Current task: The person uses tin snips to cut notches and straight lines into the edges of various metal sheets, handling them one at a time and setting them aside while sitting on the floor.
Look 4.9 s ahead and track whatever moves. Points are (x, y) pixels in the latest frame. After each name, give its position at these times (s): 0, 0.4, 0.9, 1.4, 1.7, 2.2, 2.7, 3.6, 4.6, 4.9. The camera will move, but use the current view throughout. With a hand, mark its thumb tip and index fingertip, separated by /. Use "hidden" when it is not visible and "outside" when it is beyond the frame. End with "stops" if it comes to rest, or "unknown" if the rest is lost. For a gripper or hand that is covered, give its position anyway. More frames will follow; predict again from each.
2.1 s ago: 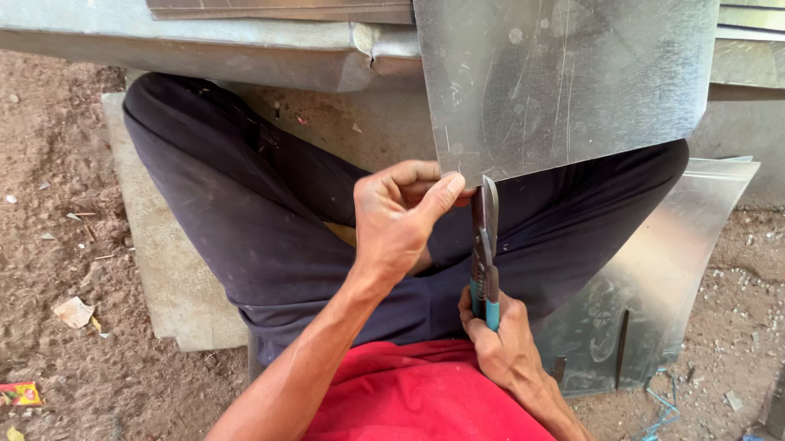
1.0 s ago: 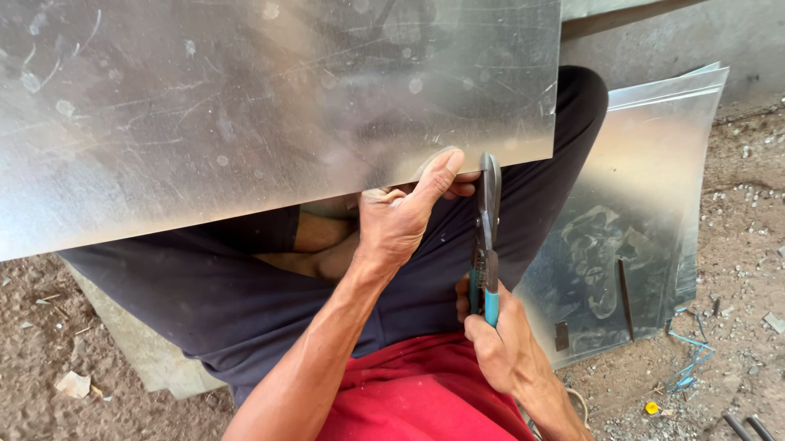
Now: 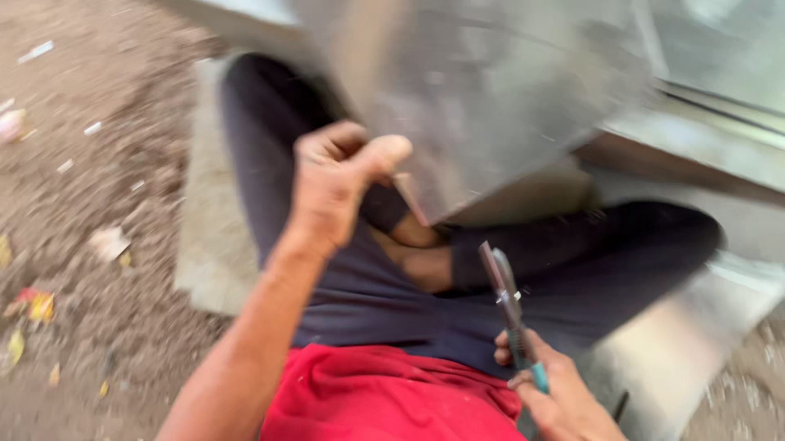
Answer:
tin snips with teal handles: (510, 312) (457, 256) (463, 254) (466, 251) (469, 250) (471, 245) (506, 259) (553, 252) (532, 300) (522, 260)
shiny metal sheet: (472, 80) (460, 67) (470, 67) (474, 68) (464, 61) (463, 51) (447, 30) (441, 75) (404, 43) (407, 50)
left hand: (405, 143)/(391, 149) (390, 206)/(393, 203) (395, 207)/(399, 205) (412, 219)/(413, 220) (422, 229)/(422, 228) (415, 220)/(414, 220) (410, 199)/(418, 186) (589, 206)/(582, 192) (552, 194)/(545, 173) (549, 198)/(540, 189)
right hand: (518, 381)/(497, 340) (478, 341)/(448, 285) (481, 331)/(465, 299) (489, 322)/(479, 301) (495, 323)/(488, 306) (498, 308)/(495, 302) (527, 329)/(522, 317) (517, 309)/(505, 282) (517, 374)/(494, 323) (498, 335)/(481, 288)

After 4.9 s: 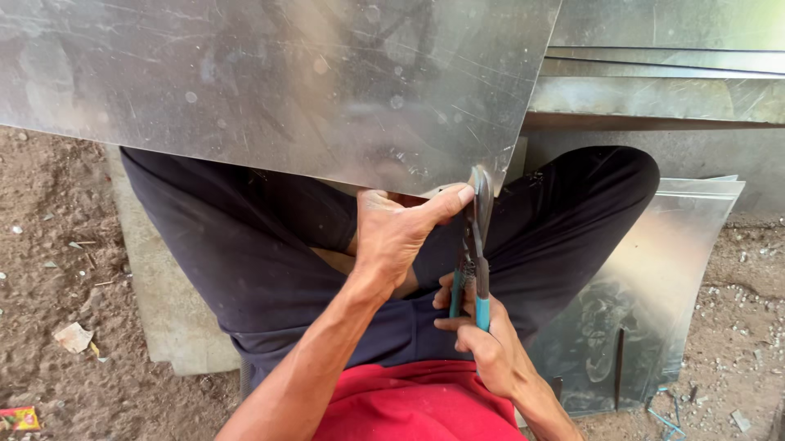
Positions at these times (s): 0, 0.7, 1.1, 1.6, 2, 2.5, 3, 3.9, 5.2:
tin snips with teal handles: (475, 249) (476, 244) (513, 276) (501, 277) (500, 277) (511, 267) (480, 237) (394, 243) (429, 223)
shiny metal sheet: (276, 80) (276, 80) (240, 76) (267, 79) (255, 77) (258, 78) (278, 91) (117, 157) (76, 296)
left hand: (468, 188)/(459, 180) (467, 194)/(464, 183) (367, 190)/(394, 159) (393, 233)/(377, 194) (399, 221)/(399, 207) (411, 246)/(396, 221) (392, 236)/(380, 217) (11, 317)/(45, 311) (269, 155)/(245, 124)
right hand: (467, 331)/(444, 286) (459, 317)/(455, 315) (523, 348)/(510, 338) (522, 346)/(508, 334) (524, 345)/(509, 336) (552, 333)/(531, 304) (526, 281)/(520, 265) (464, 339)/(433, 329) (433, 292)/(419, 275)

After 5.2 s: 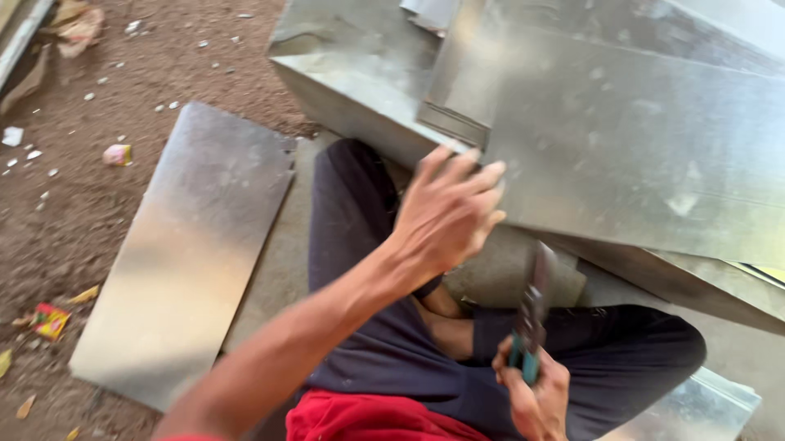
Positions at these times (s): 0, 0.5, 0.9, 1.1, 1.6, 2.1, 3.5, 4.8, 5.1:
tin snips with teal handles: (531, 316) (511, 335) (506, 338) (506, 339) (507, 332) (536, 352) (554, 345) (529, 328) (493, 291)
metal sheet with white smudge: (644, 141) (619, 184) (611, 198) (605, 198) (598, 201) (540, 185) (525, 211) (537, 161) (509, 154)
left hand: (497, 210)/(489, 186) (487, 257)/(489, 249) (494, 257)/(495, 244) (495, 256)/(497, 245) (495, 244)/(499, 241) (485, 223)/(469, 270) (550, 302)/(552, 297) (459, 242)/(459, 223) (438, 237)/(429, 201)
right hand: (510, 374)/(503, 354) (496, 416)/(474, 380) (491, 404)/(477, 373) (492, 405)/(478, 372) (497, 395)/(490, 382) (534, 414)/(517, 396) (517, 390)/(506, 368) (542, 401)/(521, 360) (520, 360)/(485, 313)

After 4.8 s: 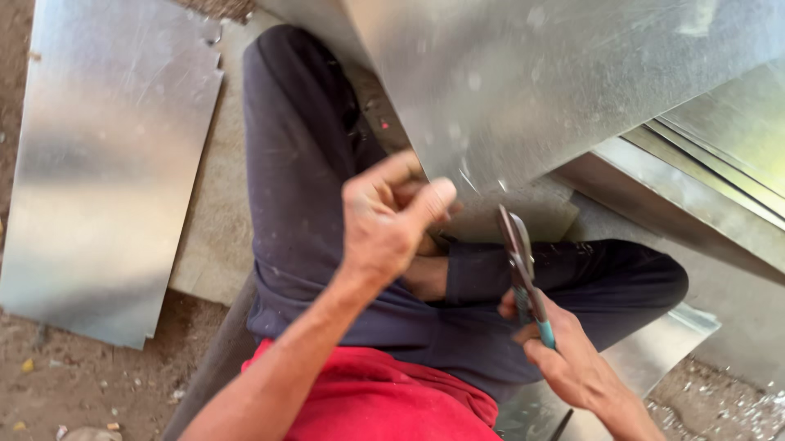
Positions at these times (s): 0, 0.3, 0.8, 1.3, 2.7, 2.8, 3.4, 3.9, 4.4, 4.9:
tin snips with teal handles: (522, 272) (484, 233) (491, 232) (507, 249) (540, 308) (538, 306) (561, 314) (563, 319) (553, 306) (556, 312)
metal sheet with white smudge: (558, 67) (519, 58) (505, 60) (534, 68) (527, 70) (529, 60) (538, 68) (546, 72) (579, 132) (589, 142)
left hand: (442, 187)/(442, 159) (415, 184)/(401, 131) (411, 192)/(400, 140) (470, 194)/(465, 155) (481, 206)/(488, 175) (470, 186)/(479, 169) (491, 200)/(501, 185) (493, 188)/(488, 191) (600, 251)/(594, 242) (597, 248)/(591, 242)
right hand: (532, 351)/(512, 306) (511, 312)/(474, 257) (516, 293)/(503, 280) (504, 327)/(474, 277) (510, 373)/(498, 355) (508, 370)/(497, 352) (523, 365)/(513, 349) (525, 367)/(515, 352) (516, 359)/(510, 321) (517, 358)/(509, 338)

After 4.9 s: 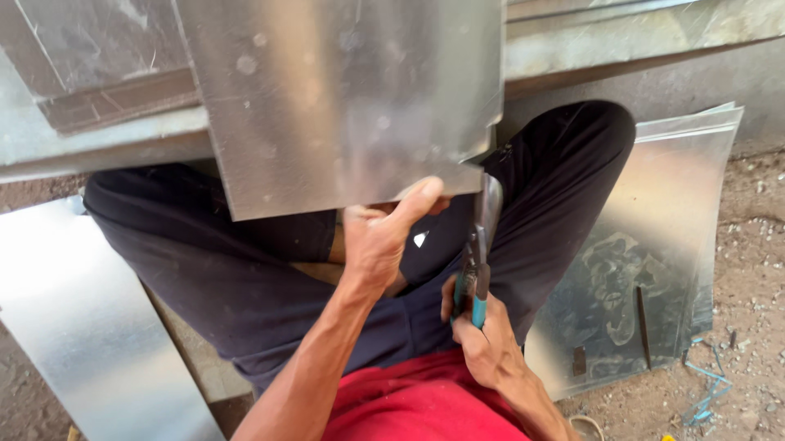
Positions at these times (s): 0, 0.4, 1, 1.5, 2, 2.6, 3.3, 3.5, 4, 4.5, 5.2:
tin snips with teal handles: (477, 251) (470, 250) (396, 278) (393, 264) (429, 295) (529, 234) (447, 241) (429, 257) (390, 251) (379, 266) (368, 231)
metal sheet with white smudge: (350, 92) (353, 98) (386, 85) (367, 87) (362, 28) (384, 31) outside outside outside (274, 45) (234, 86)
left hand: (436, 186)/(438, 177) (443, 187)/(447, 176) (293, 242)/(294, 226) (288, 246)/(269, 226) (311, 137)/(348, 200) (28, 126)/outside (107, 170)/(93, 168) (116, 194)/(106, 186) (71, 155)/(72, 140) (206, 266)/(205, 249) (219, 274)/(188, 286)
right hand: (460, 322)/(447, 305) (459, 319)/(450, 309) (432, 359)/(408, 324) (423, 323)/(427, 320) (452, 365)/(449, 356) (538, 314)/(507, 290) (471, 318)/(452, 304) (444, 316)/(428, 306) (426, 307)/(412, 303) (432, 306)/(415, 291) (427, 270)/(406, 243)

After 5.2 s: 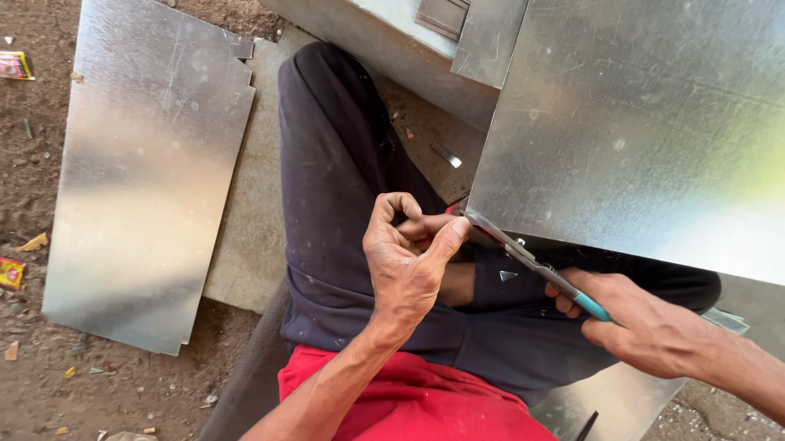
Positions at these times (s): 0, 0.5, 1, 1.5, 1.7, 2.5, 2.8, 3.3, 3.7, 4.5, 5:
tin snips with teal handles: (535, 265) (525, 291) (567, 347) (554, 324) (550, 311) (557, 325) (592, 370) (600, 344) (598, 340) (522, 289) (522, 289)
metal sheet with white smudge: (650, 129) (665, 151) (679, 129) (688, 180) (681, 180) (687, 189) (581, 122) (589, 150) (576, 142) (608, 134) (608, 130)
left hand: (459, 226)/(418, 217) (467, 239)/(468, 220) (497, 176)/(485, 225) (539, 228)/(543, 224) (538, 223)/(540, 222) (586, 161)/(550, 199) (639, 266)/(629, 276) (653, 278)/(646, 273) (651, 277)/(645, 272) (507, 239)/(500, 177) (508, 246)/(501, 187)
right hand: (586, 327)/(557, 293) (577, 334)/(575, 328) (563, 402)/(559, 394) (553, 401)/(533, 365) (552, 381)/(535, 351) (570, 382)/(566, 379) (556, 427)/(540, 390) (569, 396)/(556, 373) (559, 383)/(549, 375) (532, 375)/(501, 301) (530, 360)/(512, 326)

